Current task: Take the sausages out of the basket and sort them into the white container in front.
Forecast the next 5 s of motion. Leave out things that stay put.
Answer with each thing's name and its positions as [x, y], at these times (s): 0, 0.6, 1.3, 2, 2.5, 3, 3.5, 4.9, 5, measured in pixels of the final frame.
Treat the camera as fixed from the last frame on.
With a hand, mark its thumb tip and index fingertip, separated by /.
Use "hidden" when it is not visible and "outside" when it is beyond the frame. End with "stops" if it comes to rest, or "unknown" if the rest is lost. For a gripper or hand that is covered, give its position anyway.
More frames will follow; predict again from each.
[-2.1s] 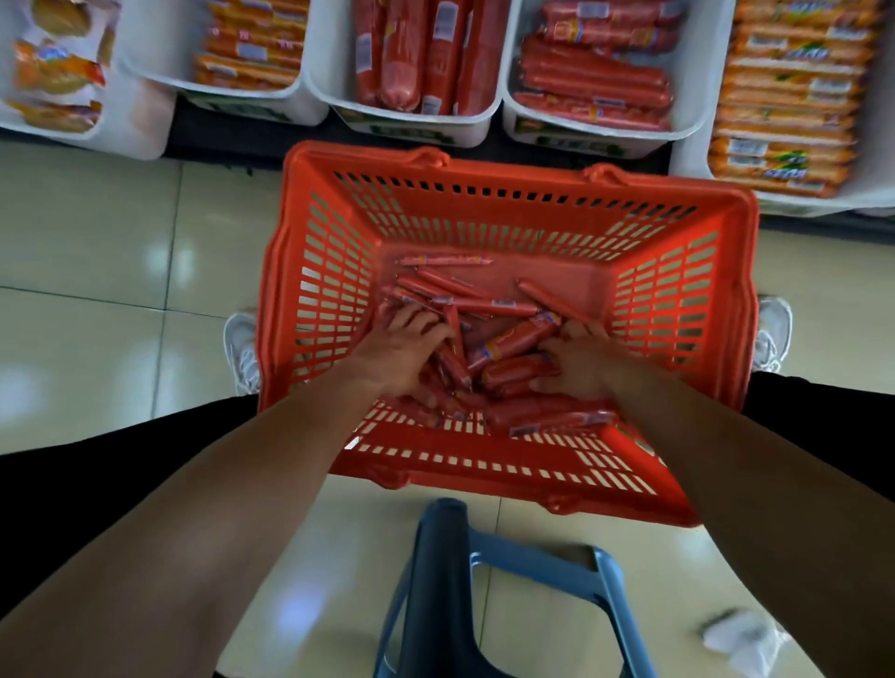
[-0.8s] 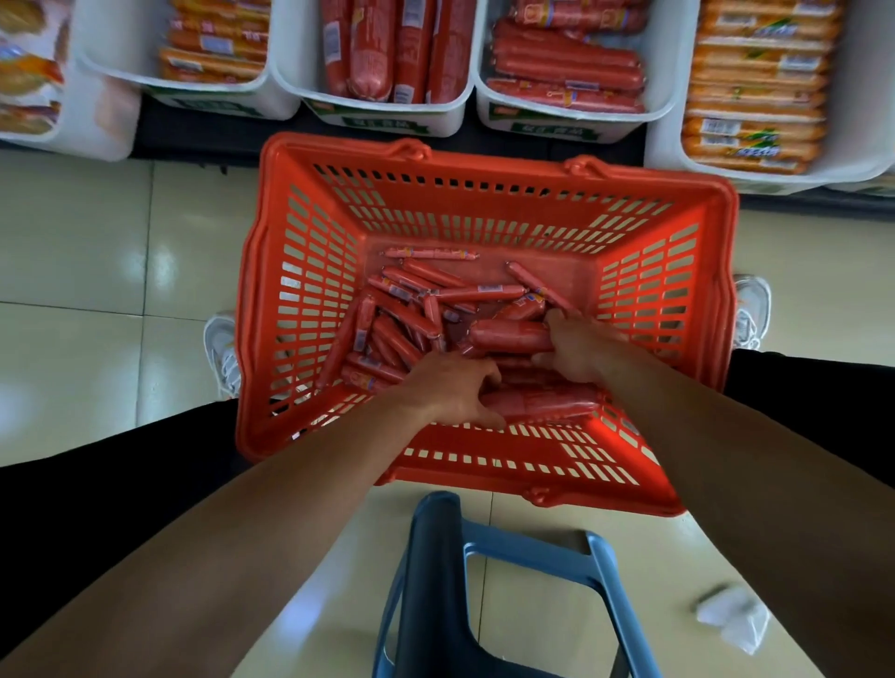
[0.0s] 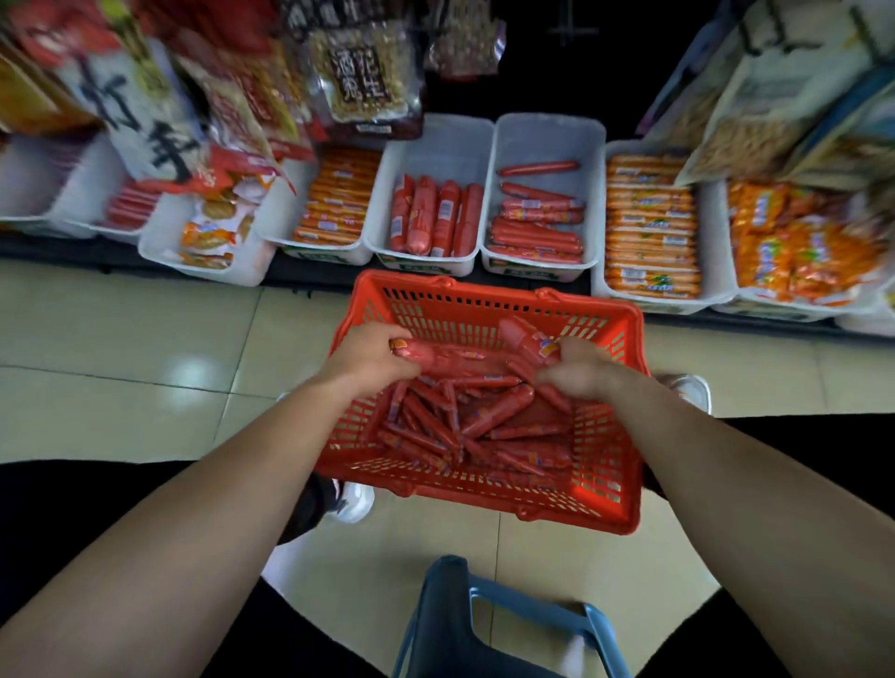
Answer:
thick red sausage: [529, 343] [490, 239] [449, 215] [456, 218] stops
thick red sausage: [441, 358] [377, 229] [410, 216] stops
thick red sausage: [498, 411] [498, 411] [498, 411] [498, 411] [498, 411] [513, 388] [526, 392] [503, 324] [501, 306]
thick red sausage: [531, 454] [531, 454] [531, 454] [531, 454] [531, 454] [531, 454] [528, 462] [402, 313] [399, 292]
left hand: [418, 370]/[417, 349] [377, 239]/[359, 221] [399, 241]/[388, 223] [457, 392]/[444, 369] [460, 405]/[453, 386] [489, 429]/[487, 408] [521, 456]/[494, 450] [399, 336]/[378, 307] [395, 318]/[376, 289]
right hand: [530, 378]/[548, 363] [479, 269]/[499, 251] [449, 239]/[457, 225] [549, 380]/[556, 364] [501, 425]/[493, 392] [533, 414]/[553, 399] [534, 420]/[552, 405] [504, 364]/[529, 338] [504, 346]/[530, 318]

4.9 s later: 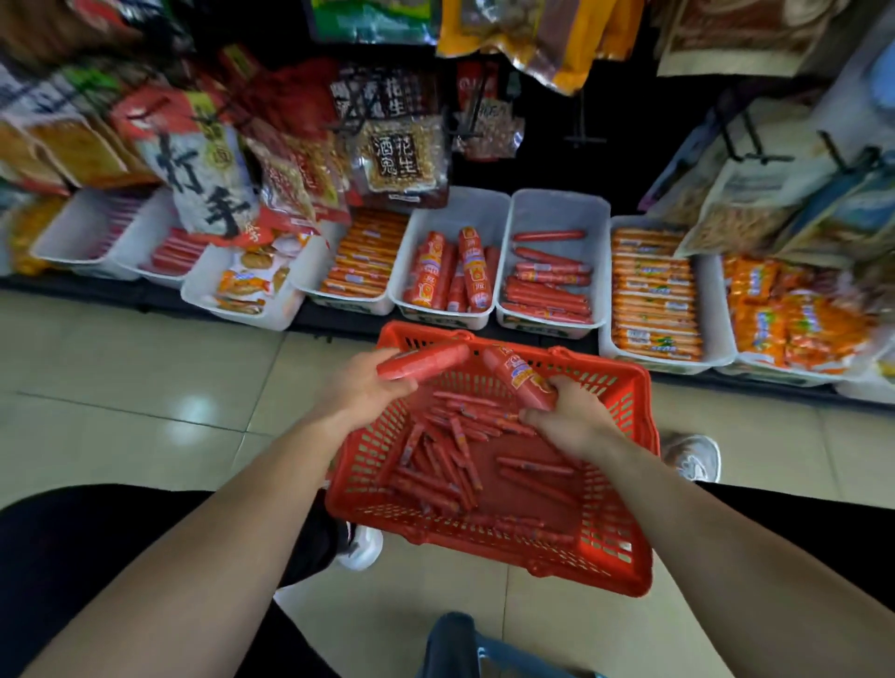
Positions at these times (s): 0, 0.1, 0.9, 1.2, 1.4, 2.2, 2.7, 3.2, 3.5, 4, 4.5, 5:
thick red sausage: [520, 377] [519, 361] [498, 246] [489, 261] [489, 268] [487, 275] stops
thick red sausage: [422, 362] [420, 342] [452, 278] stops
bunch of thin red sausages: hidden hidden hidden hidden hidden hidden hidden hidden [484, 432] [485, 436] [488, 442] [511, 460]
left hand: [422, 385]/[403, 356] [418, 367]/[401, 339] [437, 287]/[432, 277] [436, 291]/[432, 279] [433, 295]/[430, 283] [433, 454]/[414, 420] [431, 505]/[433, 424] [447, 452]/[429, 415] [454, 447]/[419, 425] [462, 449]/[422, 427] [454, 448]/[423, 421] [453, 447]/[428, 419]
right hand: [519, 415]/[542, 391] [519, 398]/[543, 372] [490, 260]/[502, 231] [473, 287]/[488, 256] [484, 292]/[500, 277] [526, 444]/[533, 411] [462, 463]/[486, 399] [488, 430]/[502, 428] [463, 459]/[498, 414] [461, 466]/[495, 428] [469, 454]/[493, 434] [487, 463]/[509, 454]

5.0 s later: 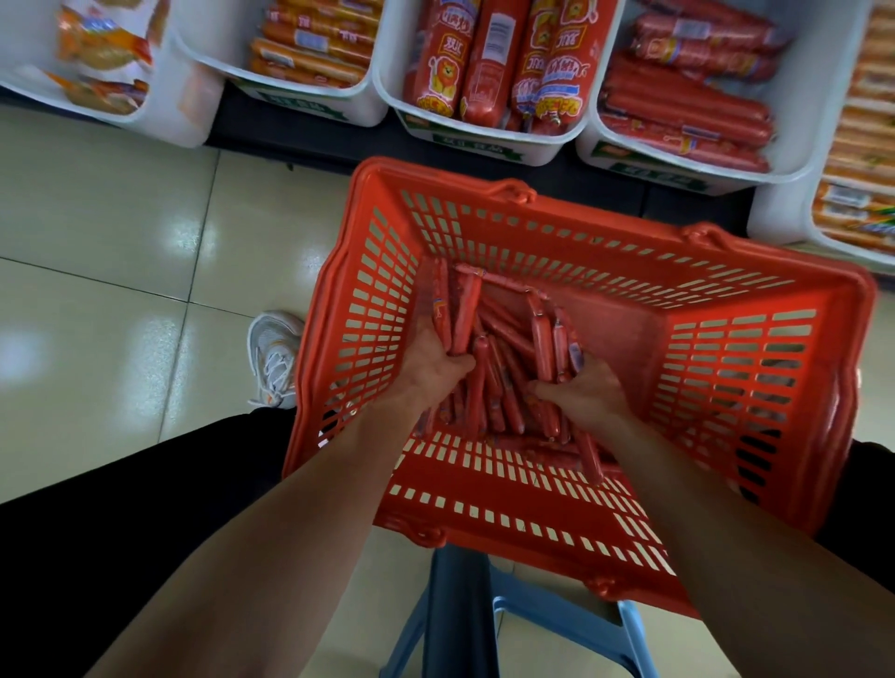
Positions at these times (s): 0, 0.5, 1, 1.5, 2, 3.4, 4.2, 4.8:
bunch of thin red sausages: [559, 377] [585, 363] [783, 224] outside [686, 64] [694, 116] stops
bunch of thin red sausages: [453, 333] [475, 338] [476, 205] outside outside [770, 19] [771, 6] [744, 32]
left hand: [477, 356]/[443, 308] [482, 366]/[465, 303] [499, 259]/[466, 127] [524, 36]/outside outside [740, 74]/outside [716, 56]/outside [476, 359]/[475, 330]
right hand: [525, 385]/[555, 365] [557, 401]/[593, 367] [715, 294]/[792, 227] outside [685, 122]/[730, 36] [880, 90]/[884, 64] [824, 110]/[849, 64] [623, 378]/[620, 345]

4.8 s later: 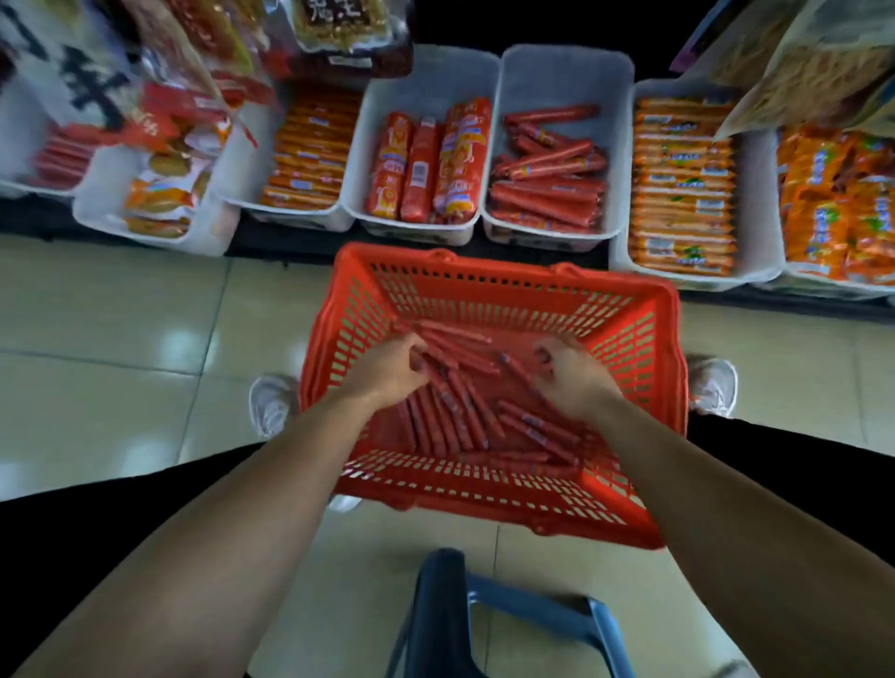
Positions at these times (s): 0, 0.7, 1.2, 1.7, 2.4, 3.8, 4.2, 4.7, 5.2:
bunch of thin red sausages: [537, 424] [520, 411] [527, 389] [521, 394] [503, 392] [482, 394] [500, 389] [557, 248] [526, 139]
bunch of thin red sausages: hidden hidden [444, 357] [436, 355] [408, 359] [417, 393] [423, 390] [403, 297] [398, 183]
left hand: [426, 377]/[426, 358] [434, 387]/[451, 330] [450, 370]/[430, 335] [441, 375]/[429, 351] [414, 375]/[404, 374] [444, 402]/[439, 392] [449, 401]/[444, 386] [433, 313]/[417, 285] [420, 210]/[406, 185]
right hand: [534, 378]/[531, 357] [522, 444]/[539, 390] [518, 410]/[550, 386] [519, 422]/[542, 394] [492, 405]/[500, 391] [464, 408]/[477, 396] [488, 415]/[494, 402] [538, 297]/[558, 258] [522, 193]/[530, 152]

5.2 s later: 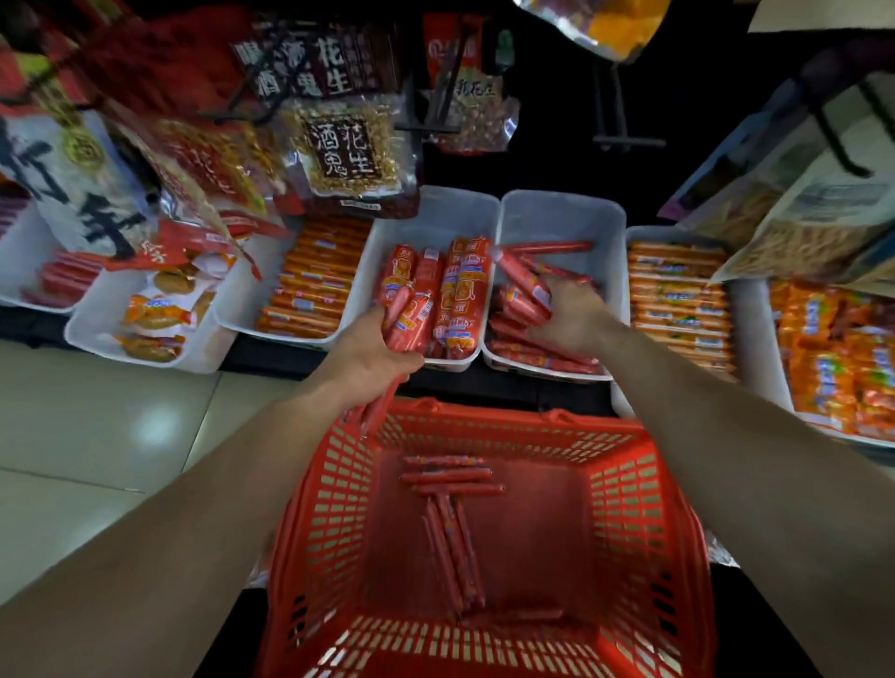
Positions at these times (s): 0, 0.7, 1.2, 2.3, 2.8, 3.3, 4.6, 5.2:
bunch of thin red sausages: [527, 291] [570, 335] [561, 333] [555, 339] hidden hidden hidden hidden
bunch of thin red sausages: [399, 340] [567, 281] [572, 285] [556, 292] hidden hidden hidden hidden
bunch of thin red sausages: [517, 617] [517, 617] [517, 617] [517, 617] [495, 618] [502, 617] [500, 494] [449, 498]
bunch of thin red sausages: [453, 551] [453, 551] [453, 551] [453, 551] [453, 551] [460, 566] [417, 536] [394, 512]
left hand: [419, 358]/[407, 331] [572, 307]/[565, 269] [557, 312]/[552, 274] [440, 488]/[440, 471] [412, 572]/[419, 522] [440, 556]/[474, 527] [428, 575]/[409, 527] [414, 533]/[387, 499]
right hand: [523, 336]/[530, 296] [638, 348]/[640, 327] [578, 316]/[575, 278] [573, 474]/[570, 436] [496, 632]/[511, 611] [519, 639]/[508, 605] [507, 526]/[507, 505] [462, 532]/[464, 479]

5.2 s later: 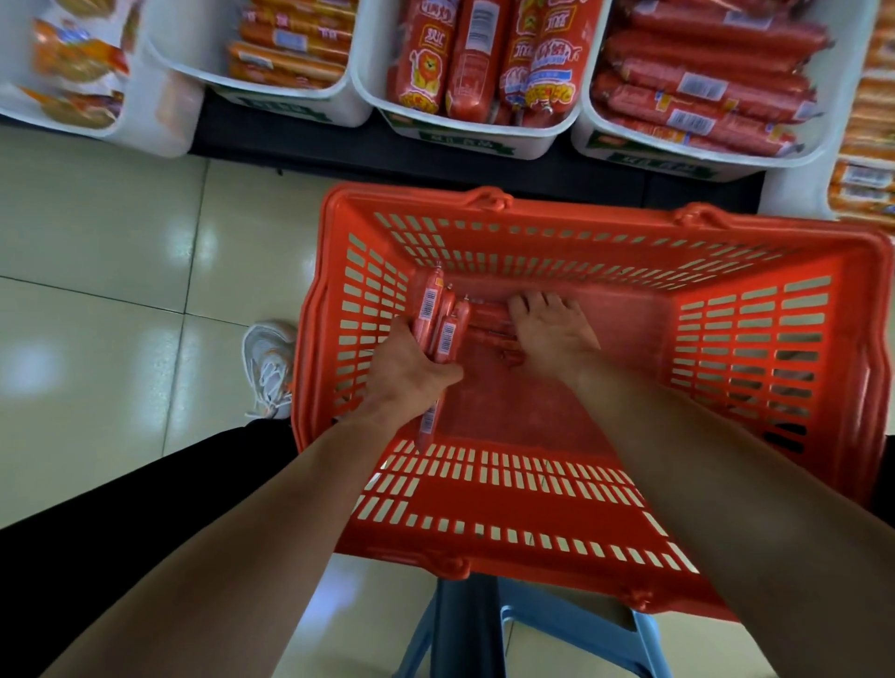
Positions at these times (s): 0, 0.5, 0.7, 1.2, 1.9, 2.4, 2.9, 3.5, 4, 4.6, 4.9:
bunch of thin red sausages: [496, 328] [561, 359] [590, 338] [778, 219] outside [731, 25] [731, 25] [691, 27] [701, 33] stops
bunch of thin red sausages: [435, 343] [443, 334] [465, 327] [508, 286] outside outside outside outside outside outside outside
left hand: [460, 368]/[426, 328] [468, 359]/[435, 327] [490, 359]/[455, 323] [535, 346]/[492, 273] [536, 53]/outside outside outside outside outside outside outside
right hand: [512, 366]/[518, 308] [546, 389]/[560, 357] [575, 382]/[588, 360] [727, 291]/[768, 242] [690, 55]/outside outside outside [724, 24]/outside outside outside outside

